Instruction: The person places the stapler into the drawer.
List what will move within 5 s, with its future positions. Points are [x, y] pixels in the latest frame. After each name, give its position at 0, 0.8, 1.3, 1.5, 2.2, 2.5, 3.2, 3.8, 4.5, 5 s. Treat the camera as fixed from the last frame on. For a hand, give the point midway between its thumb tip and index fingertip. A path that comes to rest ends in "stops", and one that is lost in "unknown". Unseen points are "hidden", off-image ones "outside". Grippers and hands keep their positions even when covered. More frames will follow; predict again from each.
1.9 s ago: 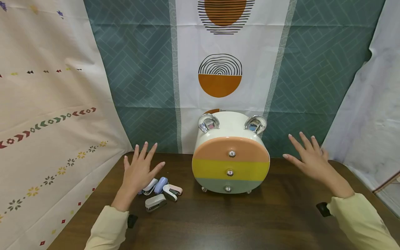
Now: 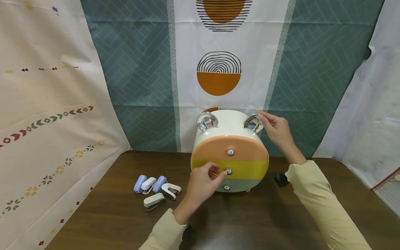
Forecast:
yellow drawer: [230, 169] [230, 169] [230, 169] [230, 169] [231, 176] [232, 180] [233, 186] stops
left hand: [222, 172] [227, 174] [227, 175] [226, 176] [226, 189] [228, 197] [229, 208] [230, 212] [213, 201] [176, 185]

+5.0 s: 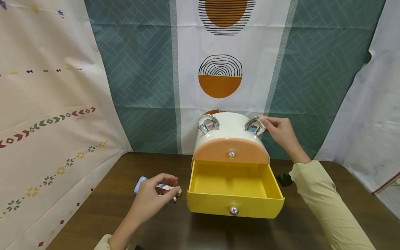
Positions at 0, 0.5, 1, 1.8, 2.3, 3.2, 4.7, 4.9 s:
white and gray stapler: [155, 203] [155, 203] [156, 202] [159, 193] [168, 179] [217, 179] [231, 192] [230, 192]
left hand: [177, 187] [161, 193] [151, 204] [154, 197] [163, 182] [212, 180] [229, 191] [225, 188]

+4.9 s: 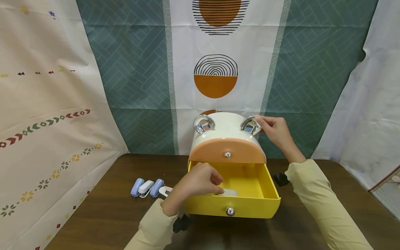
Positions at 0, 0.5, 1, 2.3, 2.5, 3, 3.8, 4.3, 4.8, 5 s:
light blue stapler: [137, 187] [137, 187] hidden [138, 187] [138, 187] [134, 183] [142, 169] [165, 165] [198, 166] [213, 170]
left hand: [221, 188] [195, 174] [162, 174] [133, 188] [133, 190] [129, 185] [137, 172] [160, 166] [194, 169] [209, 172]

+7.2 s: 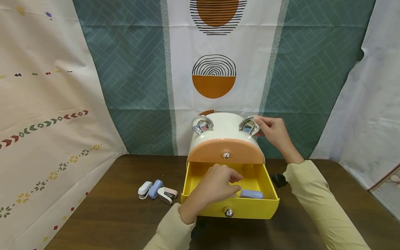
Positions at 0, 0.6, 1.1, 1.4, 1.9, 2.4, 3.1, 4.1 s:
small white stapler: [145, 190] [145, 190] [145, 190] [145, 190] [145, 190] [143, 190] [148, 179] [196, 173]
left hand: [240, 184] [182, 167] [152, 174] [144, 181] [141, 190] [140, 190] [145, 177] [192, 172]

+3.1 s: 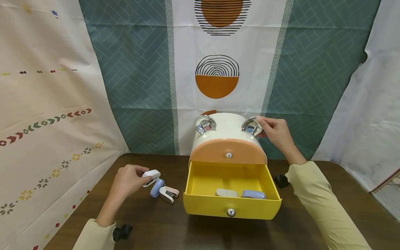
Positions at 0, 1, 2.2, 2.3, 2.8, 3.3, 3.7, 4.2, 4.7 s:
small white stapler: [151, 178] [199, 172] [238, 183] stops
left hand: [147, 175] [195, 172] [237, 183] [236, 182] [221, 177] [186, 168] [161, 172] [153, 182] [153, 189]

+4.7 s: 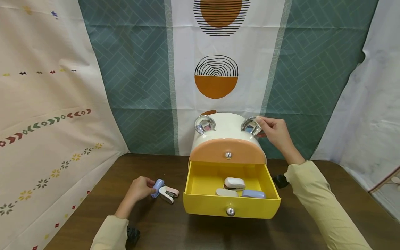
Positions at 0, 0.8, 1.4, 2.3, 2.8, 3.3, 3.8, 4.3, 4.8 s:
light blue stapler: [157, 188] [155, 184] [160, 172] [198, 166] [211, 172] [215, 174] [212, 185] stops
left hand: [153, 189] [150, 186] [154, 174] [192, 169] [207, 175] [211, 177] [210, 174] [187, 166] [173, 179]

